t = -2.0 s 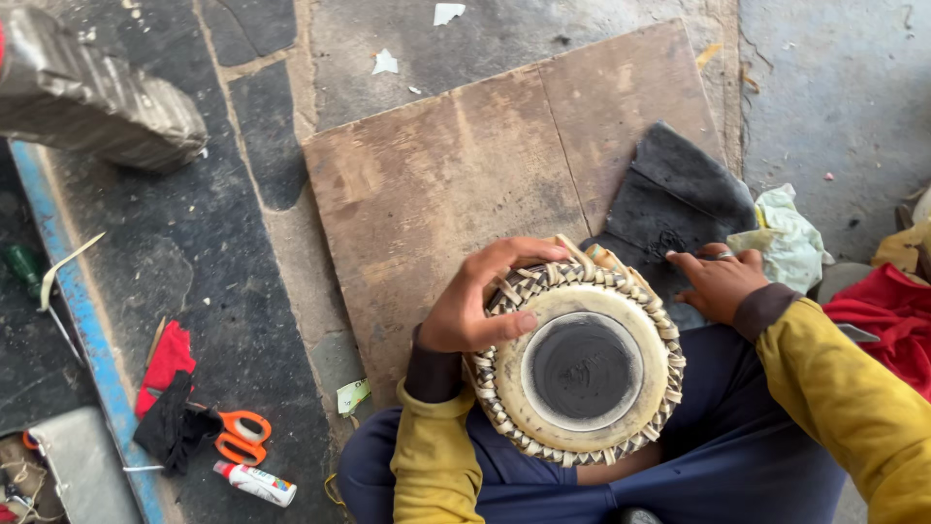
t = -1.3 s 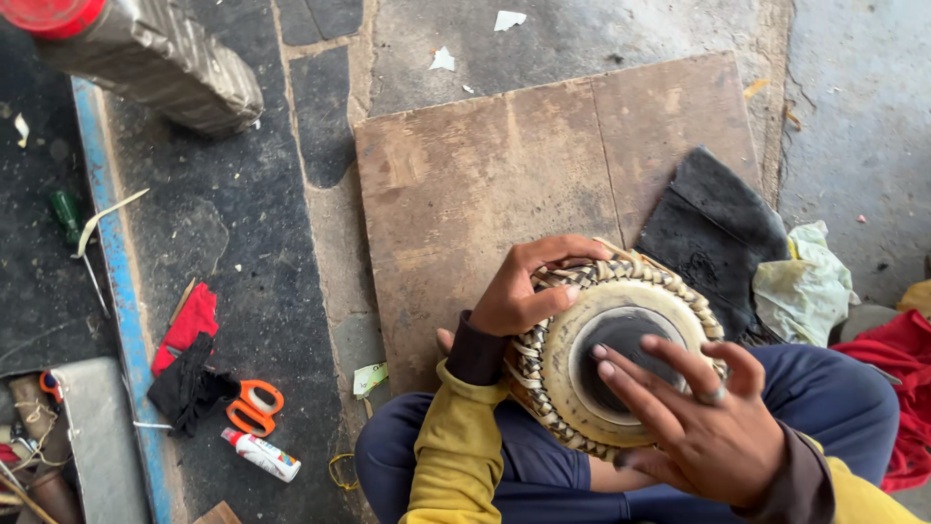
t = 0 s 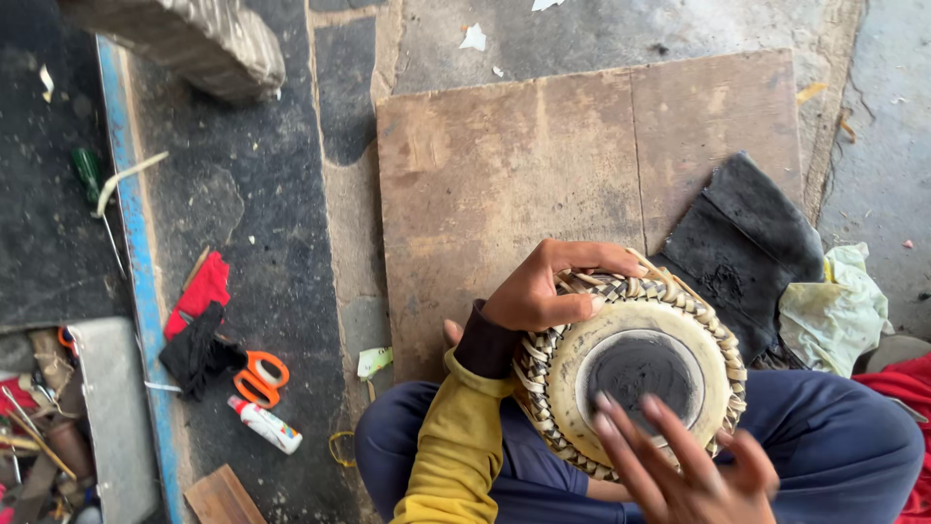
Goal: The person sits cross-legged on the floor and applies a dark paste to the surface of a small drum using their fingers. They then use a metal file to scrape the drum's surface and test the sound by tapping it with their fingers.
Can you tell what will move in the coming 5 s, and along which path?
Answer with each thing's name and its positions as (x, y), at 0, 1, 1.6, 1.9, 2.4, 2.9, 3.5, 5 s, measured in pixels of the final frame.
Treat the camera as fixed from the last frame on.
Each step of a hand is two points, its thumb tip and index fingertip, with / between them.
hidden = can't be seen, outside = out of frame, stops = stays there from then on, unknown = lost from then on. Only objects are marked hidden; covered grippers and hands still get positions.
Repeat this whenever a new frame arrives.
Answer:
small tabla drum with black center and woven rim: (634, 370) (631, 377) (632, 376) (634, 376) (632, 378) (645, 378) (656, 375) (648, 377)
left hand: (588, 312)/(633, 275) (594, 312)/(632, 278) (596, 313)/(638, 276) (594, 313)/(633, 282) (597, 313)/(639, 276) (608, 307)/(638, 259) (617, 303)/(645, 257) (626, 300)/(681, 268)
right hand: (631, 459)/(618, 417) (667, 467)/(651, 430) (697, 460)/(663, 425) (649, 458)/(637, 435) (681, 480)/(662, 403) (754, 336)/(755, 279) (750, 334)/(736, 283) (690, 474)/(680, 413)

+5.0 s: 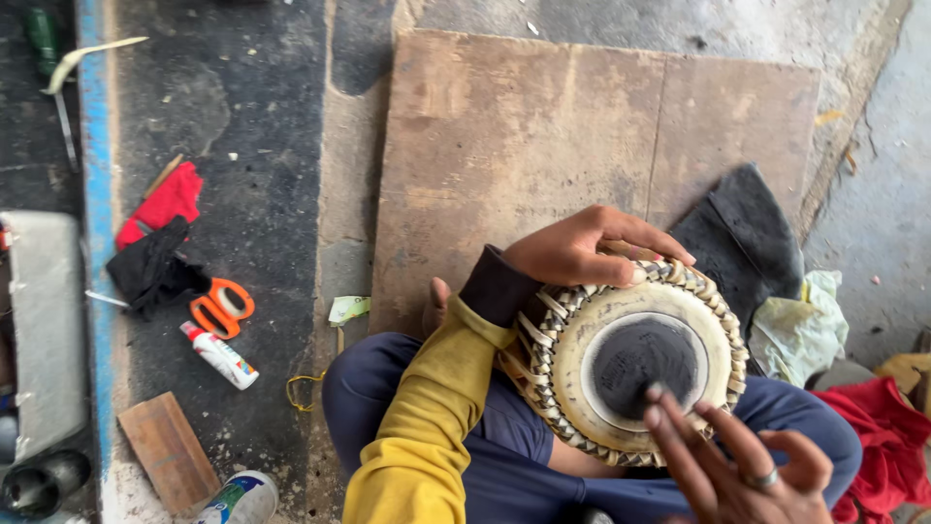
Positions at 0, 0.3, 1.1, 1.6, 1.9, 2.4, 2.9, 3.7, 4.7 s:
small tabla drum with black center and woven rim: (637, 361) (650, 359) (655, 358) (666, 359) (664, 364) (668, 361) stops
left hand: (631, 281)/(686, 260) (640, 277)/(695, 257) (645, 276)/(703, 252) (651, 276)/(706, 251) (651, 282)/(709, 255) (654, 277)/(713, 255) (655, 277)/(714, 255) (661, 276)/(720, 254) (660, 270)/(718, 250)
right hand: (656, 457)/(657, 399) (660, 451)/(645, 411) (681, 424)/(679, 393) (668, 455)/(657, 400) (670, 483)/(672, 368) (666, 477)/(656, 397) (708, 437)/(695, 408) (726, 442)/(717, 377) (721, 444)/(719, 389)

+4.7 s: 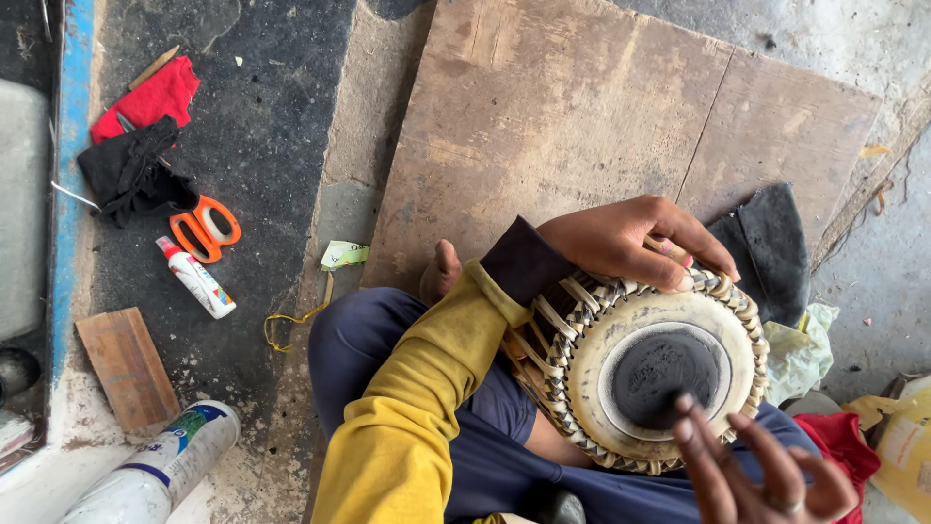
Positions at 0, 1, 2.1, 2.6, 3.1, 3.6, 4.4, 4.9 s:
right hand: (675, 464)/(688, 411) (678, 467)/(692, 412) (661, 479)/(677, 418) (632, 499)/(638, 412) (660, 493)/(675, 426) (660, 448)/(683, 386) (598, 477)/(679, 386) (594, 467)/(642, 386)

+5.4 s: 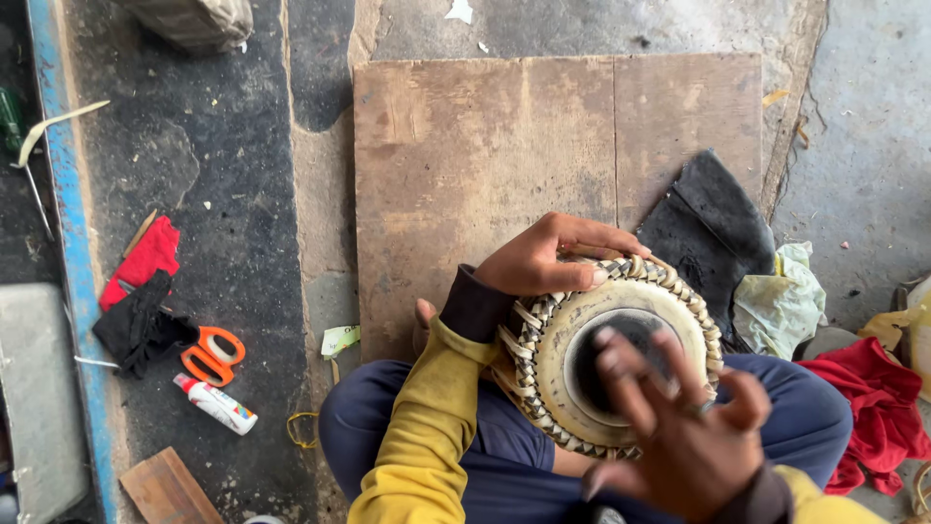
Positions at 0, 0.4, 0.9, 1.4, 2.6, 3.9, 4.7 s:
small tabla drum with black center and woven rim: (617, 357) (616, 360) (614, 360) (615, 358) (609, 357) (600, 343) (605, 347)
left hand: (596, 283)/(641, 252) (593, 287)/(640, 254) (592, 285)/(636, 257) (594, 285)/(636, 256) (584, 286)/(629, 255) (561, 282)/(605, 244) (564, 284)/(608, 252)
right hand: (582, 467)/(619, 353) (591, 482)/(608, 386) (587, 473)/(604, 393) (611, 438)/(607, 392) (579, 453)/(596, 373) (619, 477)/(621, 376) (563, 447)/(608, 336)

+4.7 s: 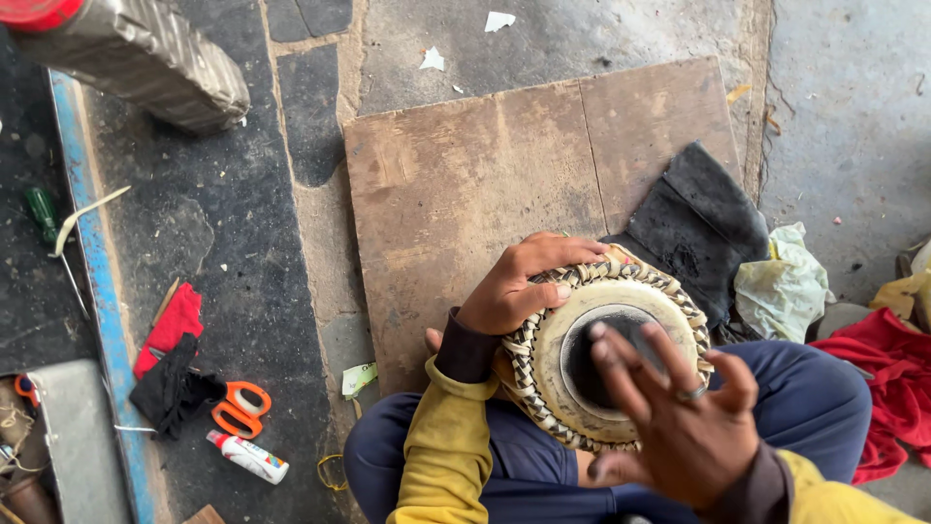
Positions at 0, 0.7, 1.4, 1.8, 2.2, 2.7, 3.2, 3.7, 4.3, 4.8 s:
left hand: (557, 297)/(595, 261) (552, 298)/(588, 261) (555, 299)/(591, 262) (552, 300)/(589, 263) (551, 301)/(587, 261) (552, 299)/(584, 261) (559, 296)/(589, 258) (554, 301)/(576, 263) (563, 320)/(581, 254) (577, 309)/(606, 260)
right hand: (581, 456)/(608, 342) (609, 480)/(648, 370) (605, 438)/(604, 387) (604, 435)/(613, 383) (630, 429)/(623, 389) (699, 296)/(699, 251) (689, 297)/(673, 261) (740, 280)/(761, 250) (612, 460)/(614, 369) (596, 508)/(615, 388)

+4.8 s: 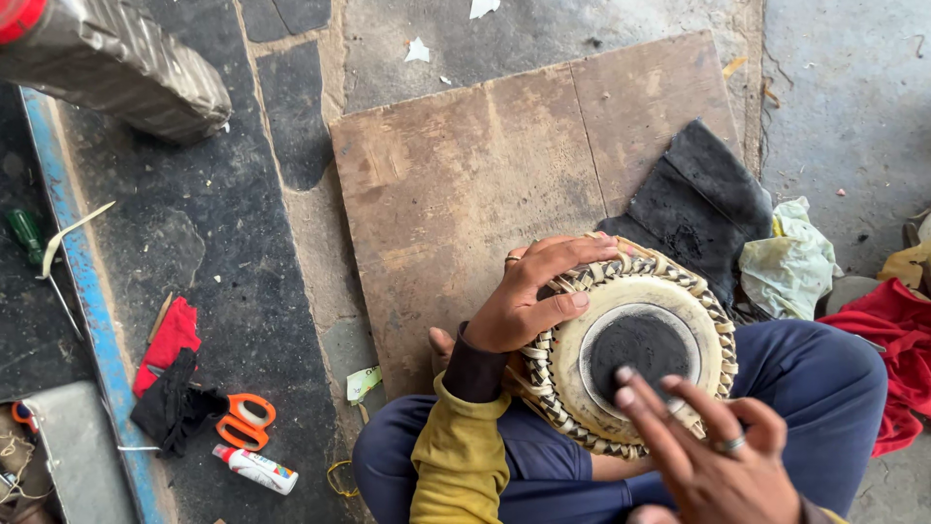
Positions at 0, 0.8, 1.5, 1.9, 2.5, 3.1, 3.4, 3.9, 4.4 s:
left hand: (584, 305)/(610, 253) (574, 304)/(607, 255) (569, 304)/(604, 252) (571, 305)/(605, 254) (571, 305)/(608, 256) (573, 310)/(608, 262) (574, 310)/(608, 260) (564, 294)/(589, 254) (572, 300)/(609, 255)
right hand: (614, 506)/(626, 383) (651, 436)/(647, 384) (585, 496)/(605, 385) (606, 459)/(615, 404) (589, 464)/(618, 355) (593, 459)/(627, 350) (639, 495)/(659, 394) (674, 489)/(669, 389) (603, 487)/(609, 364)

